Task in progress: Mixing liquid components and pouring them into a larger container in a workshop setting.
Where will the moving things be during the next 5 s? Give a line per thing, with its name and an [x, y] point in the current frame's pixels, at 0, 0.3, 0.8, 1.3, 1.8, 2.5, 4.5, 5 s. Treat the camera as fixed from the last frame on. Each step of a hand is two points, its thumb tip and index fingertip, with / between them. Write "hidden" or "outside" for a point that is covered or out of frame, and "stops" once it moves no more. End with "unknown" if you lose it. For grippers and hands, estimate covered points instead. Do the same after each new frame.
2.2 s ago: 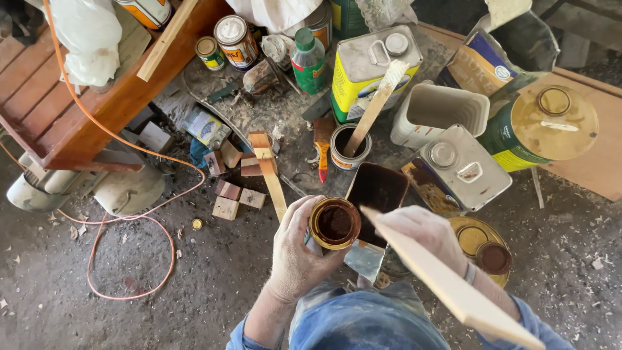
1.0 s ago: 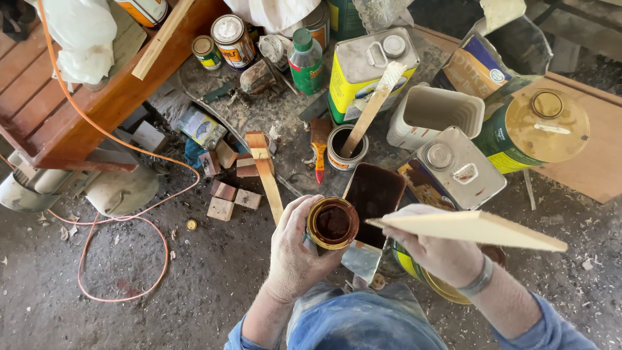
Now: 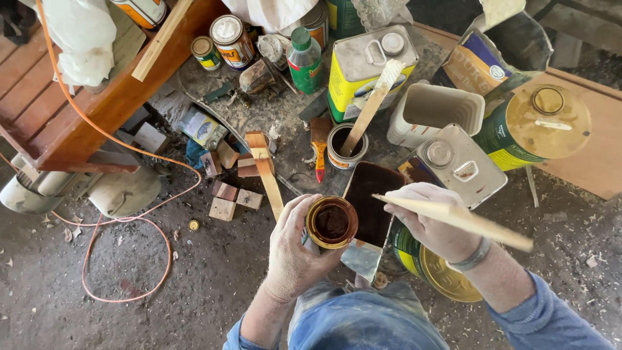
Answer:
small round yellow tin of brown stain: [329, 224] [329, 223] [327, 225] [327, 223] [326, 224] [328, 224] [372, 222] [384, 222]
long flat wooden stirring stick: [447, 218] [442, 275] [466, 221] [460, 214] [441, 262] [465, 240] hidden hidden
left hand: [345, 242]/[318, 196] [345, 243]/[318, 196] [340, 244]/[315, 198] [340, 244]/[315, 197] [340, 243]/[315, 196] [342, 244]/[315, 197] [370, 245]/[371, 194] [375, 243]/[388, 194]
right hand: [384, 215]/[385, 205] [384, 237]/[374, 221] [390, 204]/[392, 195] [382, 232]/[381, 221] [384, 218]/[381, 206] [389, 209]/[391, 199] unknown

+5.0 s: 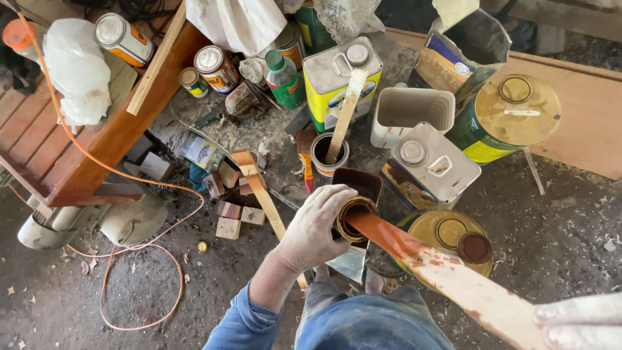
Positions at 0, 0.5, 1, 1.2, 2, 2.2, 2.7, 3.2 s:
small round yellow tin of brown stain: [354, 220] [355, 224] [344, 225] [338, 224] [315, 222] [308, 226] [300, 229] [304, 225]
long flat wooden stirring stick: hidden [487, 228] [485, 220] [483, 219] [474, 191] [467, 179] [423, 133] [431, 234]
left hand: [348, 240]/[353, 193] [349, 245]/[356, 197] [341, 251]/[346, 198] [329, 249]/[335, 196] [321, 244]/[303, 199] [321, 242]/[294, 200] [315, 245]/[286, 203] [324, 240]/[292, 199]

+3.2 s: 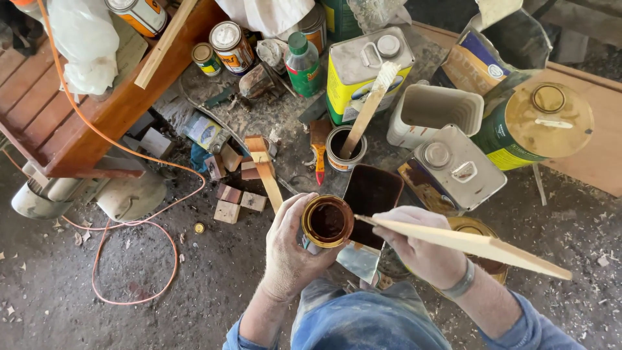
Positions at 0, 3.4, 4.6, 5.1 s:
small round yellow tin of brown stain: [327, 223] [363, 226] [316, 211] [276, 186]
long flat wooden stirring stick: [462, 243] [509, 250] [491, 201] [448, 169]
left hand: [346, 240]/[316, 194] [356, 248]/[361, 199] [330, 228]/[308, 186] [290, 199]/[268, 170]
right hand: [377, 227]/[380, 216] [605, 249]/[562, 249] [592, 185]/[582, 185] [396, 178]/[398, 170]

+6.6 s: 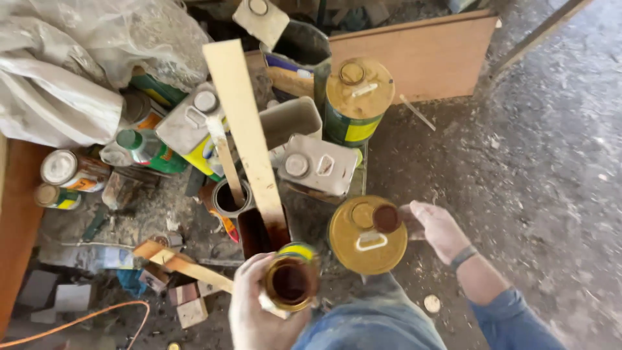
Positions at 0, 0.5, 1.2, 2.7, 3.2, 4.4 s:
small round yellow tin of brown stain: [291, 278] [375, 222] [384, 222] [164, 329] [89, 256] [133, 241]
long flat wooden stirring stick: [249, 146] [249, 146] [249, 146] [249, 146] [300, 191] [257, 150]
small round tin lid, gold with brown underside: [386, 219] [391, 215] [403, 219] [168, 323] [95, 251] [125, 239]
left hand: [310, 286]/[266, 254] [382, 237]/[357, 205] [397, 237]/[364, 207] [208, 326]/[131, 323] [112, 252]/[73, 256] [202, 308]/[165, 312]
right hand: [416, 206]/[402, 210] [419, 203]/[403, 213] [418, 211]/[414, 215] [290, 168]/[283, 144] [297, 219]/[303, 215] [306, 177]/[316, 123]

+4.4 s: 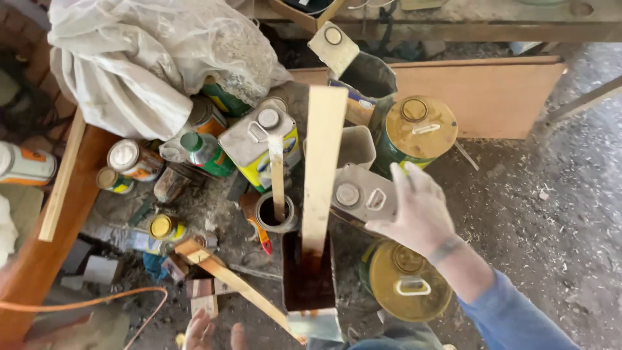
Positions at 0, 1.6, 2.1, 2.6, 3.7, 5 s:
long flat wooden stirring stick: [320, 175] [320, 175] [320, 175] [320, 175] [409, 228] [399, 235]
rectangular silver can with blue and brown label: [364, 199] [496, 249] outside hidden outside outside
left hand: [232, 319]/[196, 316] outside/[411, 276] outside unknown
right hand: [370, 214]/[392, 162] outside/[495, 230] outside [410, 146]/[408, 121] [380, 260]/[361, 247] [374, 262]/[357, 254]

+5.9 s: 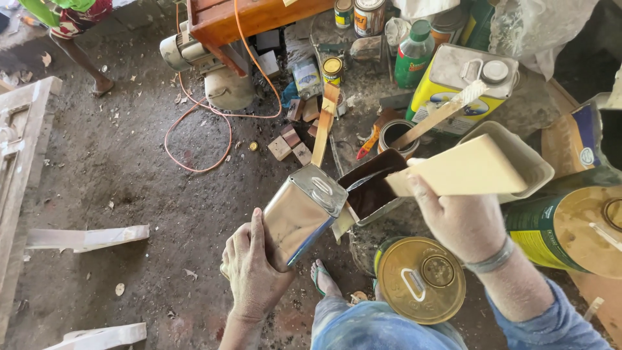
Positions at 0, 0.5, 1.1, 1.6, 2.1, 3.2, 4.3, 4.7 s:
long flat wooden stirring stick: [452, 173] [456, 167] [412, 196] [454, 162] [420, 178] [431, 171] [447, 165] [419, 192]
left hand: [281, 264]/[253, 210] [279, 264]/[255, 209] [280, 259]/[254, 206] [286, 250]/[254, 205] [288, 252]/[256, 197] [289, 249]/[255, 199] [269, 259]/[252, 202] [269, 253]/[253, 201]
right hand: [413, 179]/[413, 166] [412, 183]/[410, 169] [380, 198]/[381, 183] [417, 176]/[418, 162] [400, 183]/[396, 168] [407, 179]/[405, 162] [410, 179]/[410, 165] [386, 194]/[388, 180]

